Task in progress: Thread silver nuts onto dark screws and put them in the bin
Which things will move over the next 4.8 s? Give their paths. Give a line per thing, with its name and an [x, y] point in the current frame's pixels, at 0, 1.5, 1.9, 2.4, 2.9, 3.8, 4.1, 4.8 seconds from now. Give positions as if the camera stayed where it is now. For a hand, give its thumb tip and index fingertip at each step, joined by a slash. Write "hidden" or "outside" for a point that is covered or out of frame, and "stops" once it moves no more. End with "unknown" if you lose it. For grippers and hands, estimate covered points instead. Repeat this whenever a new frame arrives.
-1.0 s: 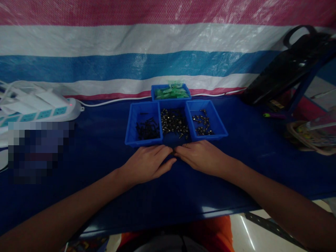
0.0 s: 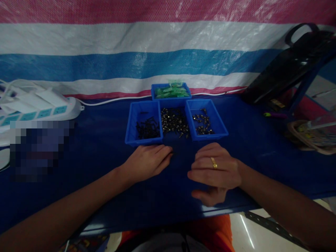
right hand: [194, 194]/[189, 180] [189, 164]/[208, 173] [176, 158]/[178, 156] [177, 156]/[180, 158] [176, 155]/[181, 156] [176, 158]/[181, 160] [178, 159]/[183, 160] [179, 156]/[180, 157]

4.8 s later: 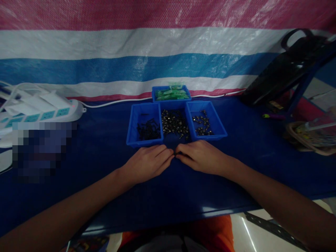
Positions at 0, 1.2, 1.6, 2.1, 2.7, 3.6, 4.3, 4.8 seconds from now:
left hand: [172, 160]/[171, 157] [171, 158]/[172, 155] [171, 162]/[173, 158] [171, 158]/[167, 160] [171, 158]/[171, 156] [169, 159]/[171, 158] [157, 142]/[155, 139] [171, 165]/[164, 164]
right hand: [179, 157]/[180, 158] [181, 158]/[179, 156] [182, 160]/[181, 159] [180, 161]/[174, 155] [181, 155]/[179, 156] [179, 161]/[174, 151] [180, 154]/[178, 143] [183, 150]/[179, 140]

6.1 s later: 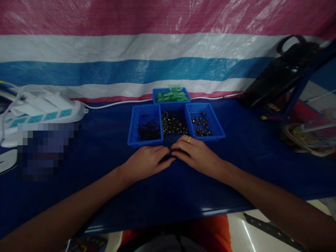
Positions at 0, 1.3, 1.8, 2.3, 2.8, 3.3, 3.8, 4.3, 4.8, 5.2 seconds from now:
left hand: [172, 160]/[167, 158] [170, 157]/[168, 159] [170, 157]/[168, 158] [170, 158]/[168, 159] [170, 159]/[171, 156] [170, 161]/[175, 157] [171, 161]/[174, 156] [174, 163]/[173, 157] [172, 158]/[173, 153] [173, 160]/[172, 158]
right hand: [174, 155]/[171, 152] [175, 155]/[177, 159] [178, 158]/[175, 154] [174, 160]/[177, 160] [178, 158]/[178, 160] [175, 162]/[178, 162] [178, 157]/[179, 161] [179, 159]/[180, 164] [177, 156]/[180, 158] [178, 159]/[182, 162]

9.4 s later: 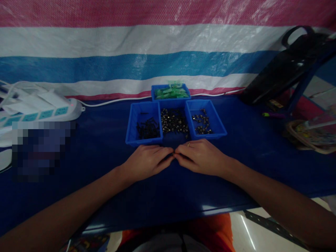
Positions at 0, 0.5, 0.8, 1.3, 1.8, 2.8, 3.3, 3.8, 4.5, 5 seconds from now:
left hand: [172, 159]/[172, 154] [171, 158]/[173, 152] [172, 159]/[174, 154] [172, 160]/[172, 154] [171, 157]/[171, 155] [170, 158]/[169, 158] [171, 158]/[171, 156] [170, 158]/[171, 155] [171, 158]/[169, 157] [173, 163]/[174, 161]
right hand: [178, 156]/[181, 159] [178, 155]/[180, 158] [178, 155]/[181, 157] [174, 158]/[179, 160] [179, 156]/[176, 153] [175, 159]/[176, 156] [177, 158]/[177, 157] [176, 158]/[179, 156] [176, 158]/[175, 156] [179, 161]/[179, 160]

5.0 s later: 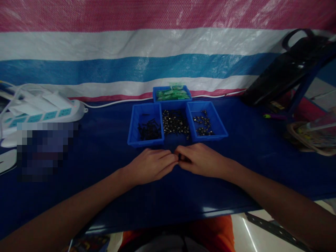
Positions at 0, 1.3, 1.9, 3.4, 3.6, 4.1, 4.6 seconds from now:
left hand: [174, 164]/[175, 162] [171, 162]/[171, 158] [171, 162]/[170, 159] [171, 158]/[170, 157] [171, 158]/[168, 158] [172, 160]/[166, 162] [172, 162]/[166, 163]
right hand: [181, 162]/[180, 161] [189, 139]/[190, 133] [185, 151]/[185, 150] [178, 157]/[178, 156] [178, 157]/[178, 156] [178, 159]/[180, 160] [175, 162]/[180, 160]

